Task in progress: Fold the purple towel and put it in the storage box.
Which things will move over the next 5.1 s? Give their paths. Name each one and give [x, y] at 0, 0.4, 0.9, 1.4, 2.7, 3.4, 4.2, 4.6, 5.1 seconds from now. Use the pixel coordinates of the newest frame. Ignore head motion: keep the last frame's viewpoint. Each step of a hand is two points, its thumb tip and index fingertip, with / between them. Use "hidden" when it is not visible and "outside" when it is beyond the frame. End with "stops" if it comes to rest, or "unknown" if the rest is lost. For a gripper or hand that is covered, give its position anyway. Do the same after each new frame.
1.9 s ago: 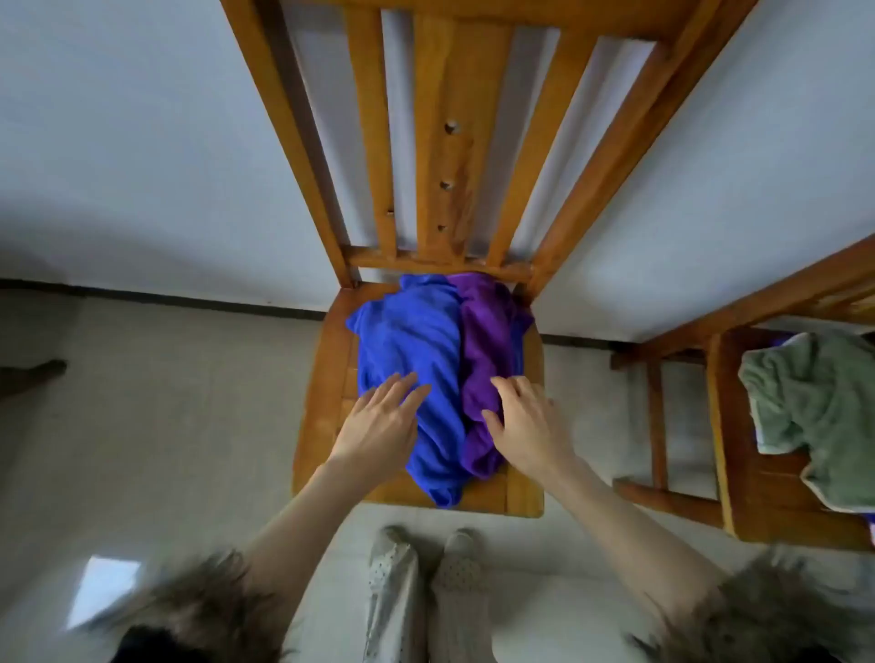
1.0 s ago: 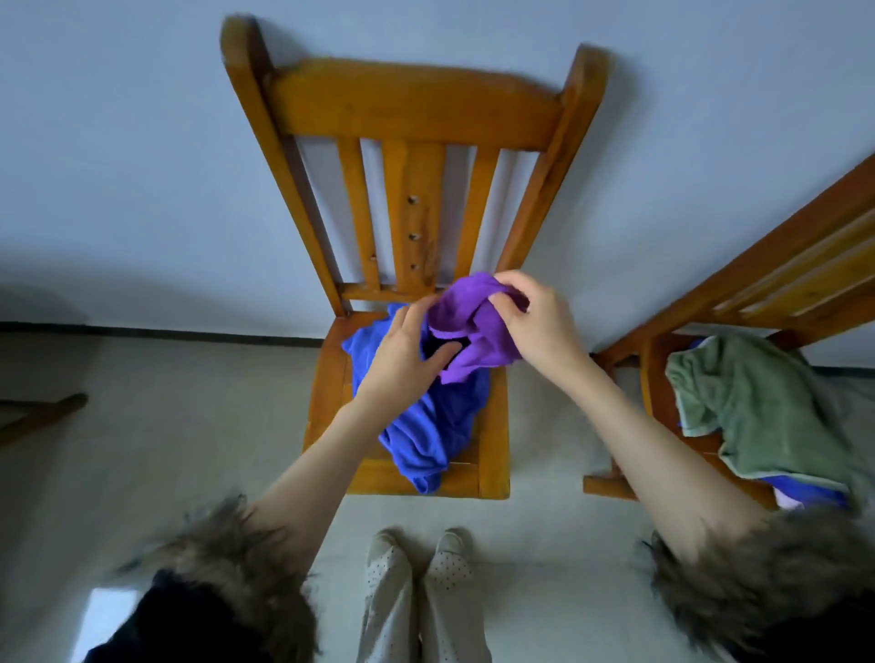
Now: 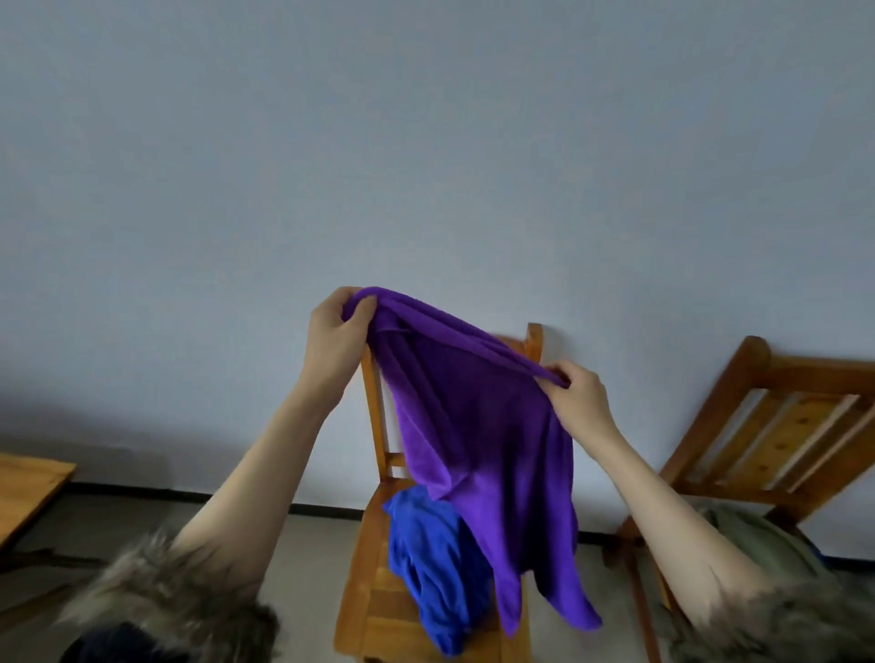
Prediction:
purple towel: [485, 444] [464, 459] [250, 518] outside outside outside outside outside outside
left hand: [367, 299]/[383, 298] [428, 383]/[417, 360] [126, 436]/[167, 429] outside outside outside outside outside outside
right hand: [534, 376]/[530, 374] [423, 358]/[424, 357] [283, 411]/[287, 399] outside outside outside outside outside outside

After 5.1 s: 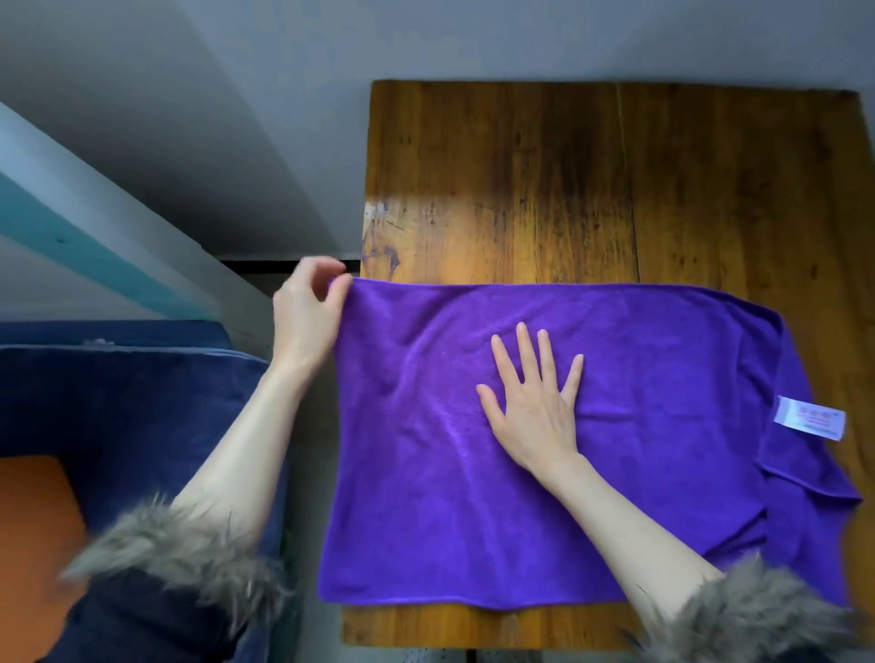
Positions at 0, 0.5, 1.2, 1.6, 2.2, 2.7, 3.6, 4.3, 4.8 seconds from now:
purple towel: [574, 444] [565, 442] [565, 442] [575, 454] [562, 416] [562, 416] [562, 416] [562, 416] [574, 415]
left hand: [345, 275]/[342, 265] [434, 348]/[426, 291] [617, 422]/[610, 379] [681, 438]/[675, 391] [735, 435]/[724, 383] [760, 404]/[745, 350] [780, 490]/[764, 432] [789, 523]/[783, 462] [790, 524]/[781, 462]
right hand: [485, 385]/[500, 340] [460, 369]/[472, 318] [737, 460]/[783, 421] outside [820, 402]/[848, 371] [862, 334]/outside [867, 504]/outside outside outside

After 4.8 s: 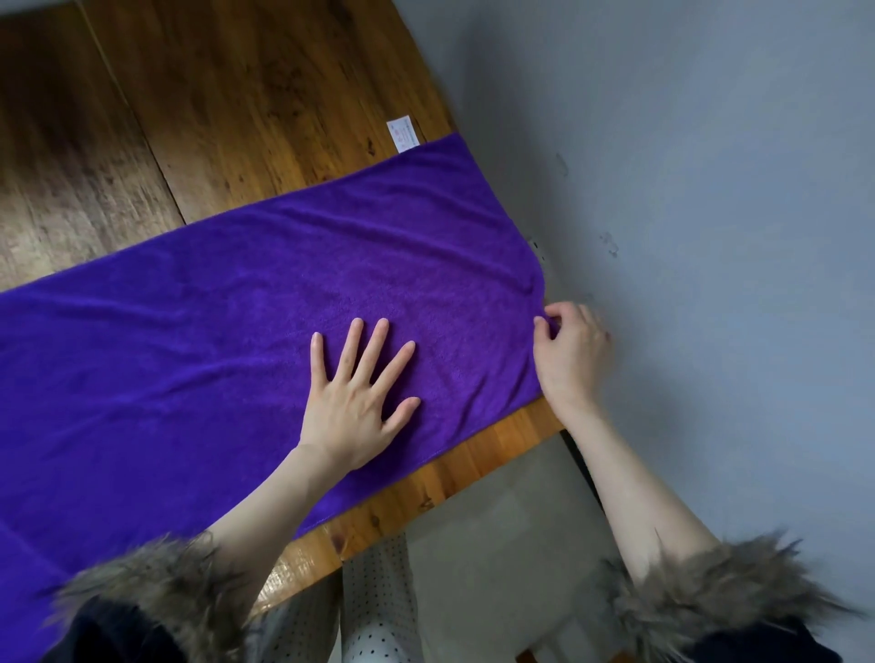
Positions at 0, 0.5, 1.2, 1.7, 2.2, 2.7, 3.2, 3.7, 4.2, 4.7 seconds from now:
purple towel: [246, 383] [231, 386] [232, 395] [184, 415] [185, 416] [207, 415] [302, 389] [309, 404] [308, 408] [324, 396]
left hand: [415, 397]/[405, 343] [424, 352]/[419, 356] [431, 370]/[425, 375] [247, 452]/[221, 476] outside [25, 562]/outside [76, 430]/[63, 405] [103, 411]/[98, 411] outside outside
right hand: [542, 318]/[546, 313] [489, 341]/[471, 338] [451, 204]/[459, 198] [237, 197]/[243, 191] outside [161, 381]/[149, 316] [333, 390]/[380, 348] [286, 372]/[324, 331] [305, 245]/[295, 254] [259, 164]/[255, 176]

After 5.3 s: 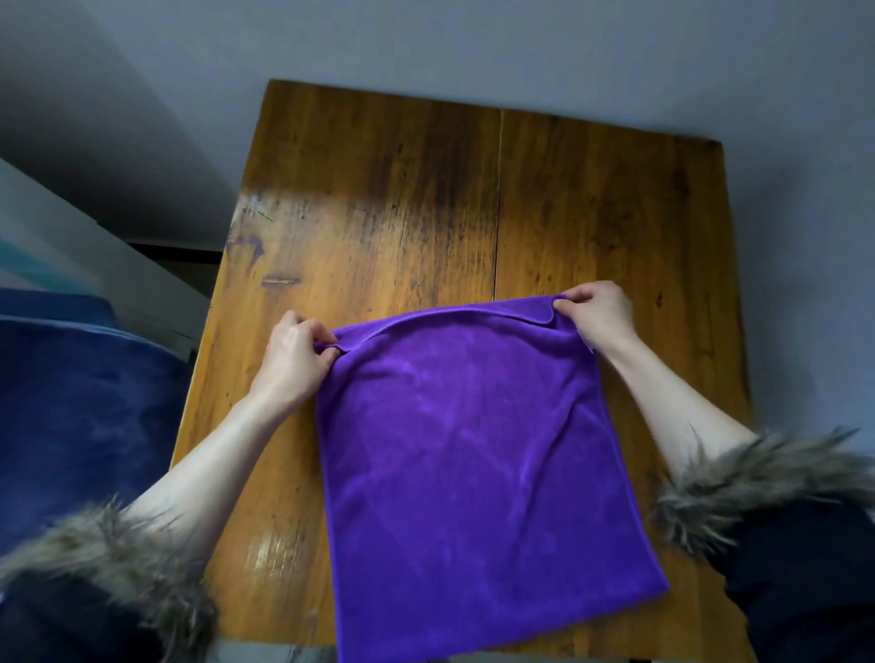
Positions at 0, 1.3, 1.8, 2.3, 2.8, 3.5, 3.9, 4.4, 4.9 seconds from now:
purple towel: [481, 472] hidden hidden hidden [300, 316] [413, 98] [416, 400] [428, 465] [424, 429]

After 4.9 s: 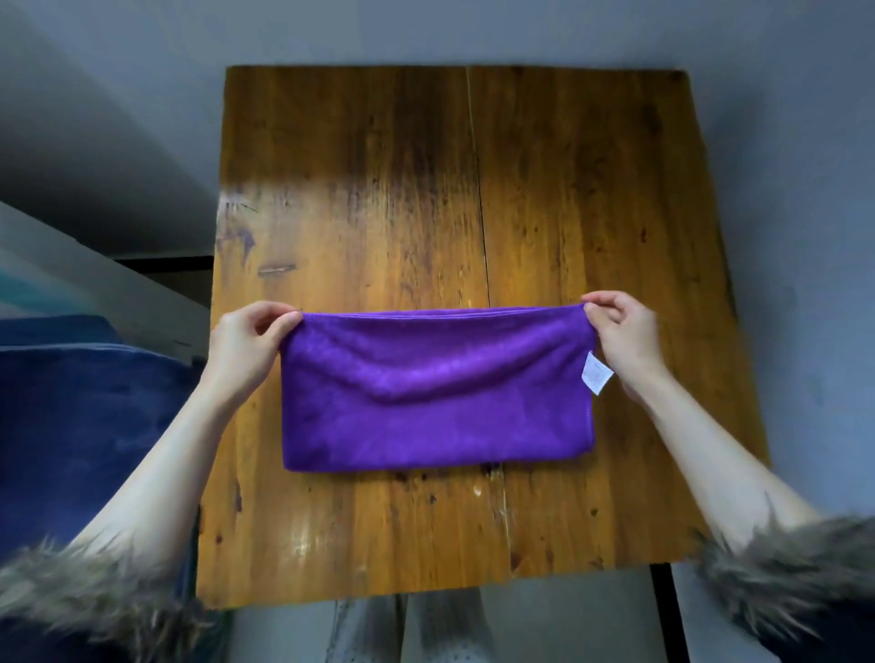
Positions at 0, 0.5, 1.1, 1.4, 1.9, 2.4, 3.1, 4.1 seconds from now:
purple towel: [437, 390] [439, 388] [440, 390] [442, 389] [439, 385] [439, 385] [439, 385] [391, 345]
left hand: [296, 309]/[302, 316] [302, 311]/[299, 310] [408, 321]/[398, 311] [410, 302]/[398, 306] [423, 363]/[431, 330] [384, 364]/[377, 323] [296, 393]/[286, 372] [265, 322]/[258, 319]
right hand: [589, 306]/[580, 299] [579, 303]/[573, 298] [487, 314]/[489, 307] [487, 302]/[491, 304] [467, 354]/[465, 323] [504, 357]/[517, 313] [407, 404]/[411, 361] [404, 392]/[411, 350]

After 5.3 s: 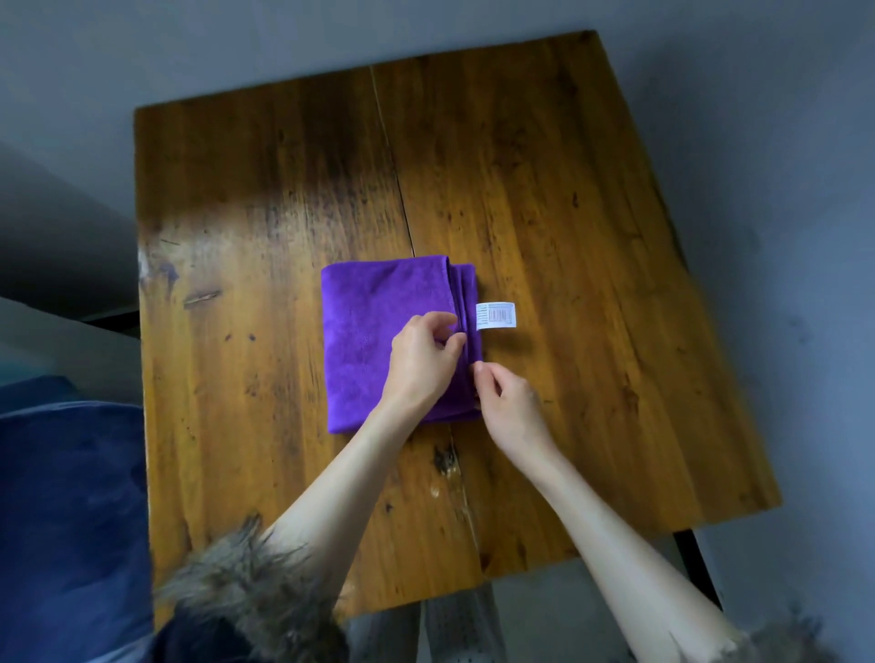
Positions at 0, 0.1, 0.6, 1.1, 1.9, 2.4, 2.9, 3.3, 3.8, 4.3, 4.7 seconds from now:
purple towel: [399, 342] [399, 343] [403, 341] [407, 343] [405, 343] [405, 343] [405, 345] [404, 361] [369, 419] outside outside
left hand: [455, 327]/[451, 314] [432, 320]/[437, 308] [406, 351]/[392, 308] [417, 352]/[410, 310] [394, 313]/[390, 273] [386, 353]/[382, 312] [350, 335]/[330, 312] [351, 353]/[337, 343] [307, 423]/[297, 405] outside outside
right hand: [477, 362]/[463, 384] [468, 357]/[458, 370] [462, 333]/[465, 336] [475, 327]/[486, 305] [429, 306]/[437, 269] [427, 347]/[434, 310] [458, 325]/[481, 313] [448, 332]/[456, 334] [417, 393]/[424, 378] [4, 578]/[22, 557] outside

